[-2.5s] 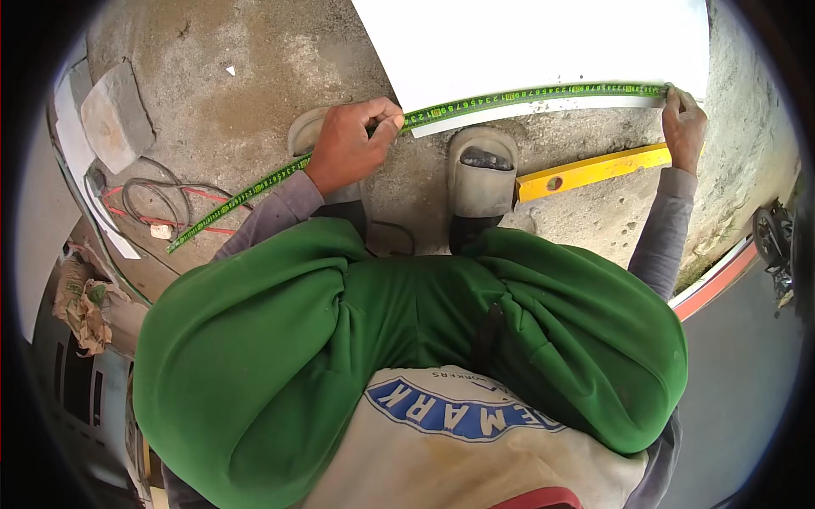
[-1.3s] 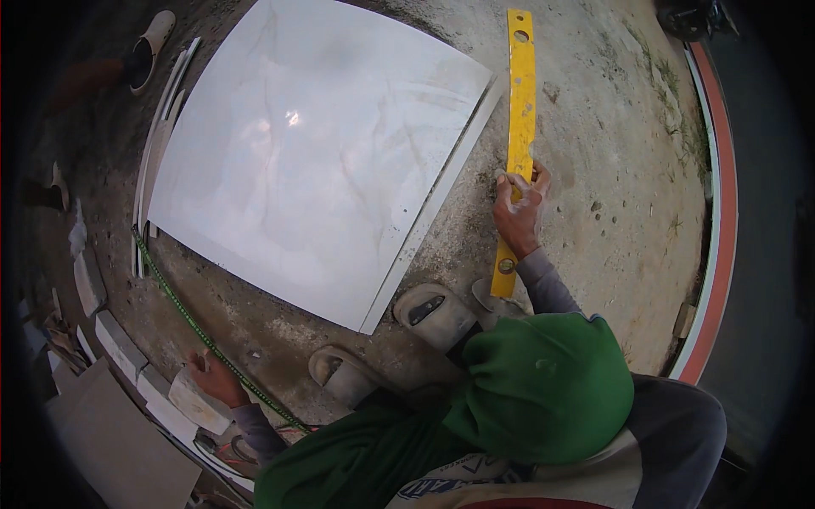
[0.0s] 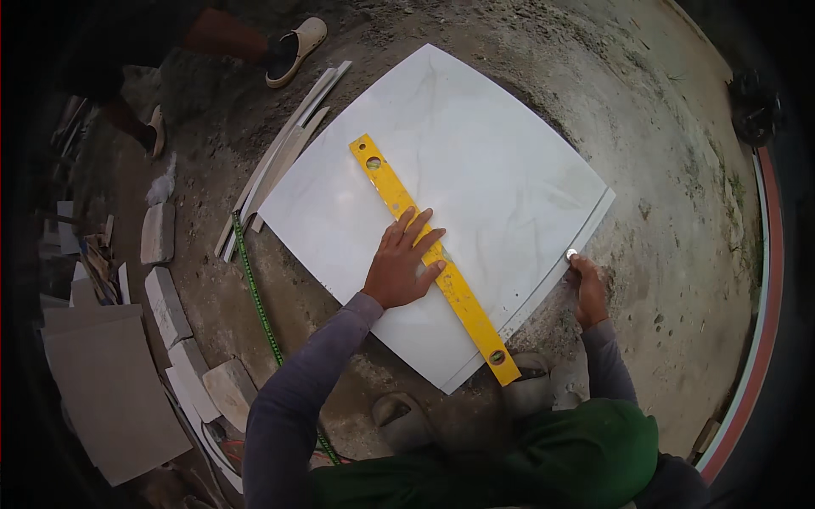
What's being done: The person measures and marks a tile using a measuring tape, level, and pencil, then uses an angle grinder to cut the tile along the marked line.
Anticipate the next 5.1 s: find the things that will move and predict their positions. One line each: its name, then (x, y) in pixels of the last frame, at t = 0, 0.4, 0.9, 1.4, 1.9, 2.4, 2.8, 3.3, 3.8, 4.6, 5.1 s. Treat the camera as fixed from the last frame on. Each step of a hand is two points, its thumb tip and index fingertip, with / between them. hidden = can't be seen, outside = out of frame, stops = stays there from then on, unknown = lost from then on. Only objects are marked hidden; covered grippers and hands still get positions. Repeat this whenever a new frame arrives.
yellow spirit level: (434, 257) (461, 243) (461, 243) (461, 243) (461, 243) (482, 234) (478, 208) (458, 158) (472, 158) (476, 184) (513, 204)
long narrow white tile strip: (548, 288) (604, 245) (644, 169) (330, 140) (301, 126) stops
small round metal marking tool: (572, 255) (634, 207) (692, 108) (567, 225) (559, 240) (559, 318) (552, 198) (560, 189) (557, 176) hidden hidden
left hand: (439, 263)/(440, 232) (516, 310)/(512, 273) (575, 263)/(562, 263) (282, 227)/(295, 244) (323, 194)/(300, 174) (419, 229)/(384, 177) (439, 127)/(392, 118) (508, 101)/(484, 81) (565, 273)/(558, 274) (498, 239)/(473, 203) (459, 211)/(422, 187)
right hand: (581, 259)/(572, 258) (639, 213)/(632, 210) (703, 121)/(689, 109) (573, 223)/(565, 225) (561, 246)/(557, 257) (560, 318)/(561, 329) (555, 202)/(556, 202) (561, 192)/(558, 194) (564, 179)/(558, 184) (587, 272)/(582, 274) (543, 291)/(533, 291)

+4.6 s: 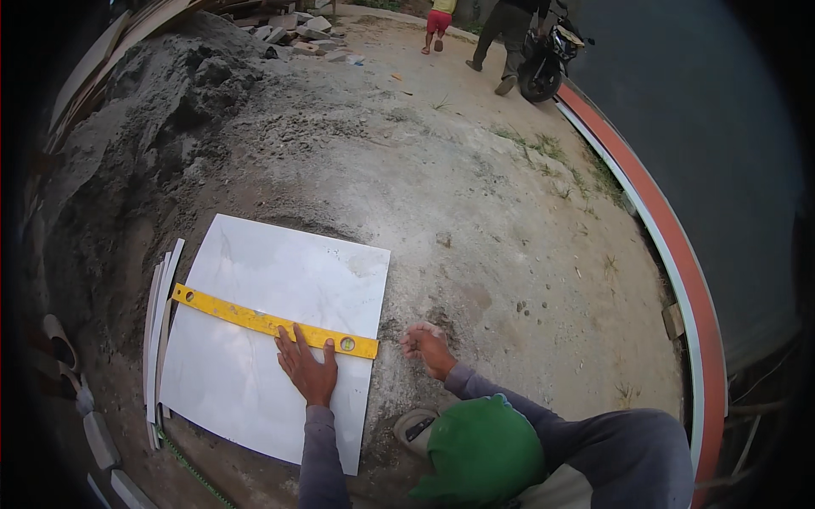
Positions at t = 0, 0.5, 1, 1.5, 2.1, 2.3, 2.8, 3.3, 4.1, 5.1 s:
yellow spirit level: (264, 323) (288, 326) (379, 246) (450, 243) (282, 276) (230, 366) (271, 386) (282, 329) (284, 294) (309, 287)
left hand: (327, 345)/(293, 329) (283, 342)/(251, 337) (237, 292)/(212, 292) (333, 323)/(307, 316) (259, 333)/(286, 316) (199, 358)/(214, 336) (173, 388)/(185, 369) (253, 332)/(244, 326) (238, 295)/(210, 288) (234, 290)/(205, 284)
right hand: (414, 325)/(412, 329) (381, 364)/(381, 366) (462, 311)/(454, 313) (472, 278)/(475, 288) (407, 352)/(409, 356) (381, 404)/(379, 402) (408, 358)/(398, 366) (410, 344)/(415, 355) (389, 338)/(392, 349) (387, 334)/(387, 345)

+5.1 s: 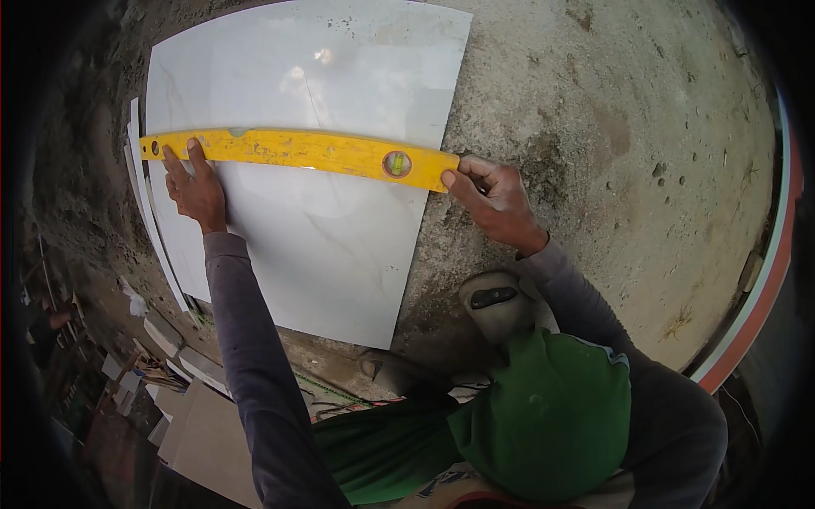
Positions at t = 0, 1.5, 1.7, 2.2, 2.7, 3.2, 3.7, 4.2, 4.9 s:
right hand: (446, 179)/(445, 190) (462, 157)/(463, 171) (461, 158)/(460, 169) (464, 156)/(467, 172) (461, 155)/(463, 170) (460, 157)/(469, 174) (446, 160)/(452, 171) (447, 157)/(446, 167) (453, 154)/(456, 171)

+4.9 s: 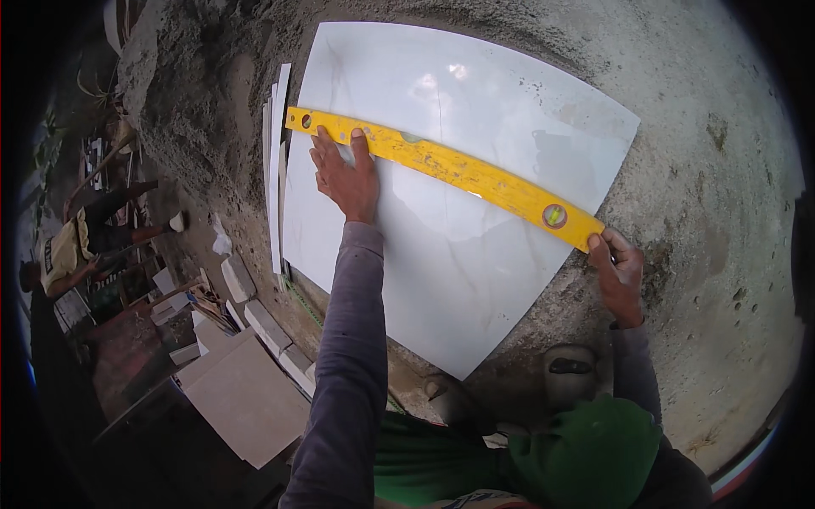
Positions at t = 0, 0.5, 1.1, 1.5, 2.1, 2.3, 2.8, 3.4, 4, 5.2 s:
yellow spirit level: (427, 158) (425, 157) (437, 160) (447, 162) (438, 160) (438, 160) (433, 161) (429, 158) (432, 163) (439, 161)

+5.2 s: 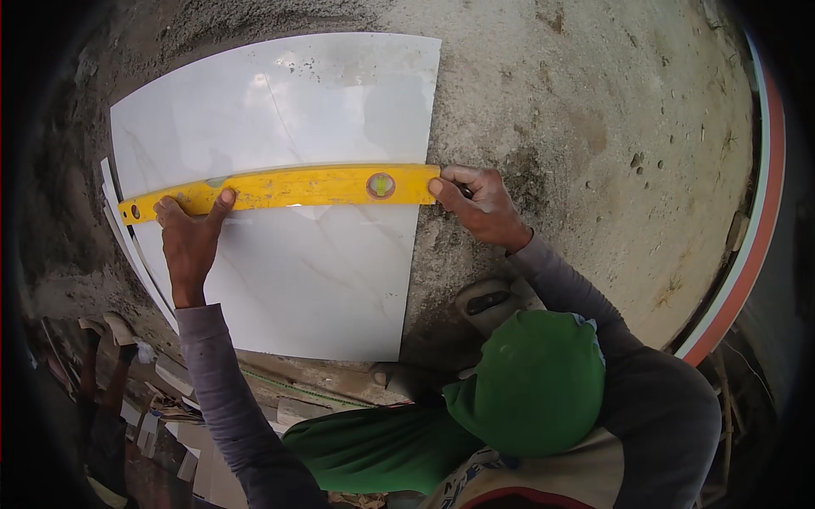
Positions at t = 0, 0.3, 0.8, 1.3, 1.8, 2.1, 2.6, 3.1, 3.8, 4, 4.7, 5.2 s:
yellow spirit level: (252, 190) (252, 183) (252, 185) (255, 183) (249, 192) (249, 189) (252, 188) (254, 187) (258, 184) (259, 182) (253, 169) (253, 169)
small round metal marking tool: hidden hidden hidden hidden hidden hidden hidden hidden (486, 153) (447, 148) (136, 173) hidden
left hand: (235, 193)/(180, 205) (243, 184)/(170, 177) (243, 189)/(173, 180) (241, 188)/(173, 180) (236, 191)/(168, 194) (231, 189)/(165, 197) (241, 190)/(174, 199) (259, 194)/(176, 193) (262, 192)/(177, 191) (264, 188)/(178, 189) (274, 184)/(175, 191) (275, 179)/(176, 189)

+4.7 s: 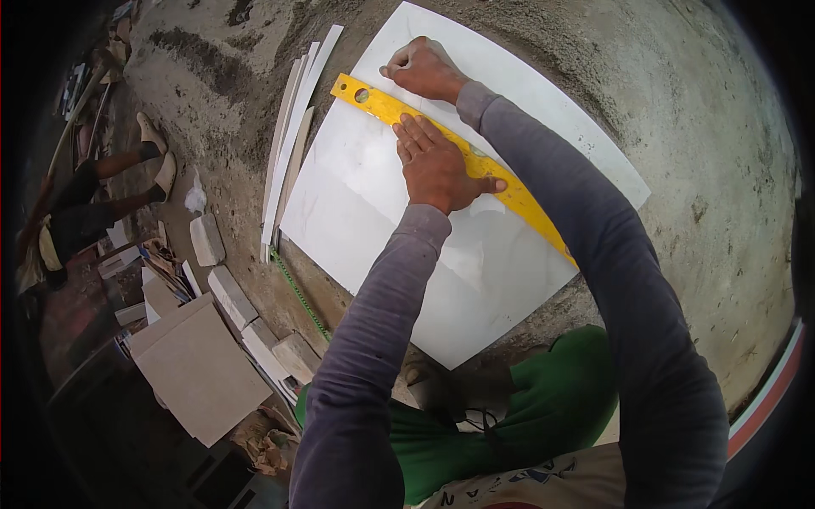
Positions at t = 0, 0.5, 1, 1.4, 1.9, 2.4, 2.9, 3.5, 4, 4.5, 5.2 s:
right hand: (384, 73)/(395, 74) (353, 79)/(359, 70) (354, 80)/(361, 67) (360, 83)/(369, 72) (412, 112)/(419, 94) (470, 152)/(472, 136) (558, 215)/(559, 208) (605, 253)/(607, 252) (486, 153)/(494, 150) (349, 78)/(358, 64) (645, 318)/(650, 320)

